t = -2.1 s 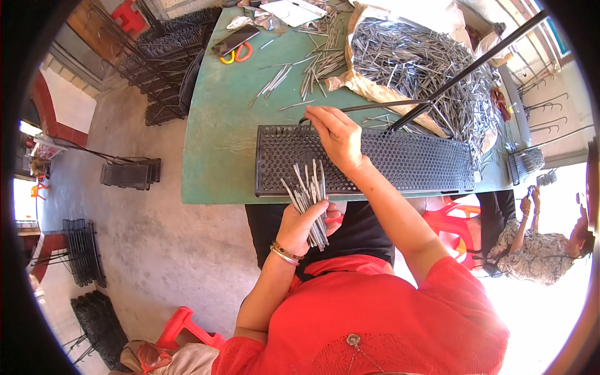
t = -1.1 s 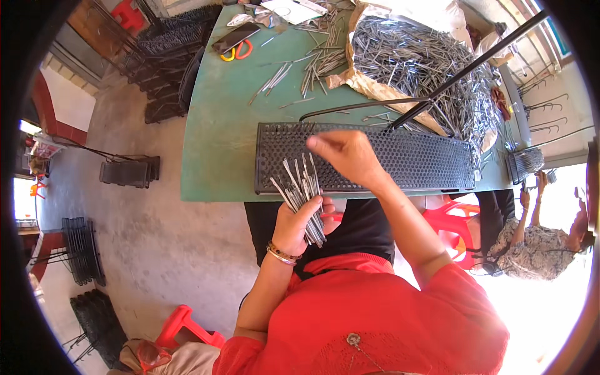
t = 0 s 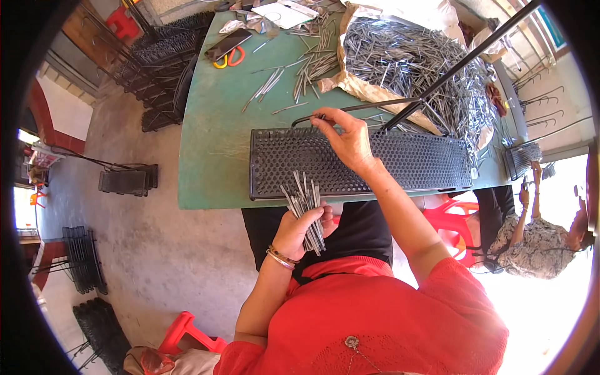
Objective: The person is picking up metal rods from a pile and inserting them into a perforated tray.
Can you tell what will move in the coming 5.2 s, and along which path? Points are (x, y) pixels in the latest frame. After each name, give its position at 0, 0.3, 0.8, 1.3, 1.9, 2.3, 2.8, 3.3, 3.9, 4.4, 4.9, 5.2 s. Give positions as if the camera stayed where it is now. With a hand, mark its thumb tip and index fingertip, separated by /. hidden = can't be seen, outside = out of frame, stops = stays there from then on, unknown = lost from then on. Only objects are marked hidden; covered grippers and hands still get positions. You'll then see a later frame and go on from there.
bundle of metal rods: (306, 206) (305, 208) (301, 202) (287, 205) (287, 207) (287, 207) (286, 208) (281, 206) (287, 209) stops
left hand: (319, 209)/(325, 205) (319, 208)/(325, 207) (314, 204)/(322, 200) (301, 202)/(309, 196) (302, 208)/(309, 203) (302, 210)/(307, 204) (301, 209)/(307, 202) (297, 208)/(303, 198) (301, 208)/(309, 201) unknown
right hand: (318, 124)/(319, 113) (315, 130)/(314, 117) (308, 174)/(308, 169) (300, 161)/(299, 165) (261, 120)/(262, 113) (261, 133)/(256, 123) (268, 133)/(262, 122) (276, 162)/(282, 160) (279, 119)/(281, 116) (267, 129)/(267, 118) (276, 125)/(274, 109) (275, 128)/(273, 112)

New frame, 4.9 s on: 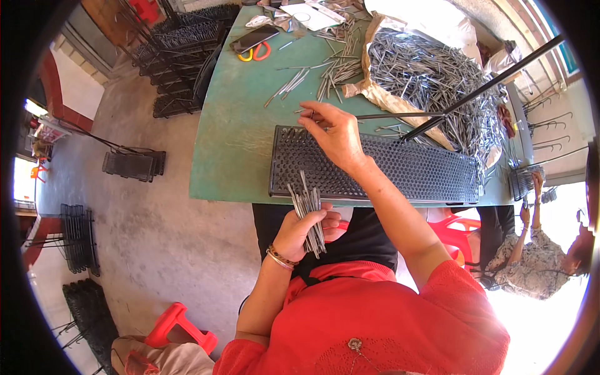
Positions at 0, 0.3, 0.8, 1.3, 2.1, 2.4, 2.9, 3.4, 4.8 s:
right hand: (303, 123)/(303, 108) (301, 126)/(302, 110) (300, 134)/(304, 123) (321, 146)/(324, 152) (320, 123)/(322, 114) (321, 125)/(323, 111) (313, 134)/(309, 119) (313, 131)/(306, 112) (327, 127)/(331, 115)

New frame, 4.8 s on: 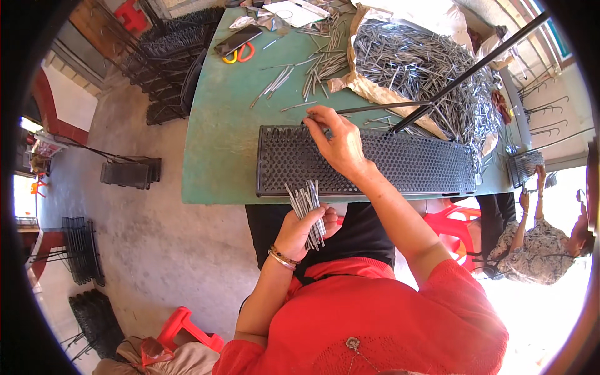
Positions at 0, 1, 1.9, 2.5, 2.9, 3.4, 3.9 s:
bundle of metal rods: (307, 209) (290, 202) (288, 205) (289, 205) (288, 205) (286, 206) (212, 180)
left hand: (321, 210)/(327, 206) (306, 200)/(313, 193) (302, 204)/(308, 196) (303, 205)/(308, 198) (302, 205)/(309, 198) (300, 205)/(306, 198) (226, 171)/(228, 165)
right hand: (311, 124)/(314, 111) (305, 166)/(304, 166) (284, 113)/(284, 106) (275, 124)/(273, 114) (272, 126)/(270, 115) (275, 128)/(275, 116) (283, 119)/(284, 108)

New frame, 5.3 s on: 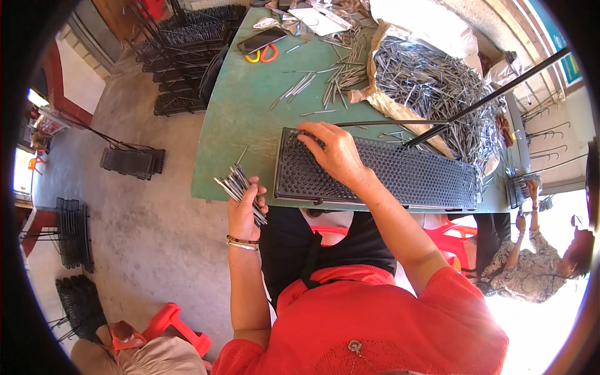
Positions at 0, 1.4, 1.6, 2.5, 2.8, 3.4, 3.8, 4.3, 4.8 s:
bundle of metal rods: (240, 191) (289, 209) (293, 208) (239, 221) (250, 218) (290, 206) (290, 206) (299, 206) (298, 206)
single metal rod: (241, 157) (241, 157) (241, 157) (234, 163) (217, 151) (288, 128) (295, 130) (299, 131) hidden
left hand: (254, 185)/(255, 179) (300, 207)/(310, 202) (304, 209)/(312, 207) (250, 216)/(253, 211) (261, 217)/(267, 212) (304, 209)/(308, 204) (303, 206)/(307, 203) (314, 209)/(315, 203) (312, 208)/(315, 201)
right hand: (303, 139)/(305, 130) (316, 126)/(315, 114) (314, 129)/(313, 117) (232, 172)/(232, 171) (228, 157)/(226, 152) (291, 121)/(291, 102) (295, 123)/(297, 105) (299, 123)/(299, 105) (291, 135)/(284, 124)

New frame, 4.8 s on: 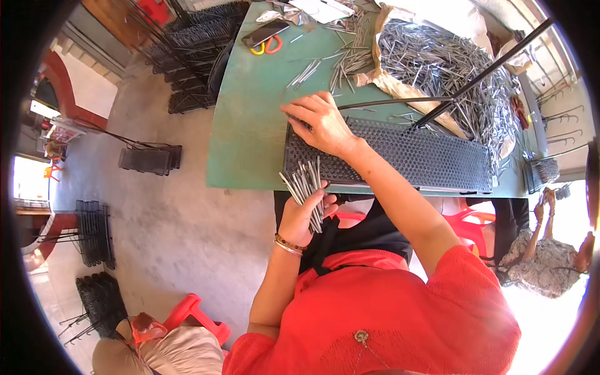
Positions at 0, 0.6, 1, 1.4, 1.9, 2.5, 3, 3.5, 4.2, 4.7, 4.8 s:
bundle of metal rods: (307, 189) (310, 188) (309, 189) (317, 185) (315, 187) (314, 190) (289, 180) (308, 177) (317, 192) stops
small bunch of metal rods: hidden hidden hidden hidden (338, 131) (324, 118) (327, 142) (337, 139) (322, 124) hidden hidden
left hand: (320, 192)/(324, 185) (322, 188)/(326, 181) (322, 189)/(326, 181) (328, 183)/(333, 174) (330, 185)/(334, 178) (330, 190)/(333, 183) (308, 176)/(310, 167) (324, 174)/(329, 171) (331, 192)/(336, 188) stops
right hand: (296, 120)/(288, 110) (295, 122)/(286, 114) (302, 122)/(295, 113) (323, 156)/(322, 156) (349, 110)/(343, 106) (328, 110)/(326, 101) (334, 116)/(328, 112) (344, 112)/(342, 109) (326, 114)/(329, 106) (327, 119)/(331, 113) (330, 117)/(335, 111)

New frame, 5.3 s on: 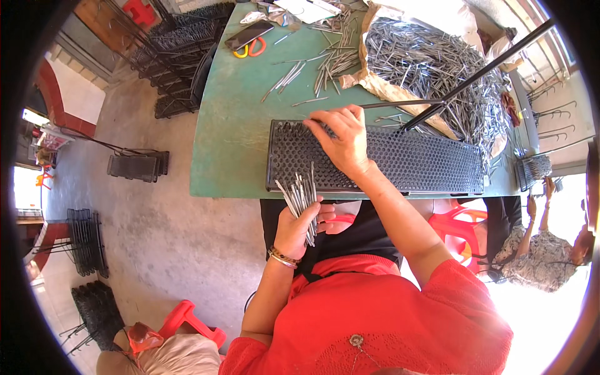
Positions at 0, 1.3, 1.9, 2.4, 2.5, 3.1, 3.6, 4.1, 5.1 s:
left hand: (316, 204)/(320, 199) (319, 204)/(324, 200) (318, 204)/(324, 202) (315, 202)/(324, 199) (312, 199)/(321, 196) (304, 200)/(311, 194) stops
right hand: (314, 121)/(319, 116) (327, 116)/(333, 107) (319, 128)/(323, 116) (314, 143)/(315, 133) (309, 164)/(312, 157) (295, 118)/(296, 112) (283, 131)/(278, 118) (280, 135)/(272, 124) (301, 118)/(300, 106)

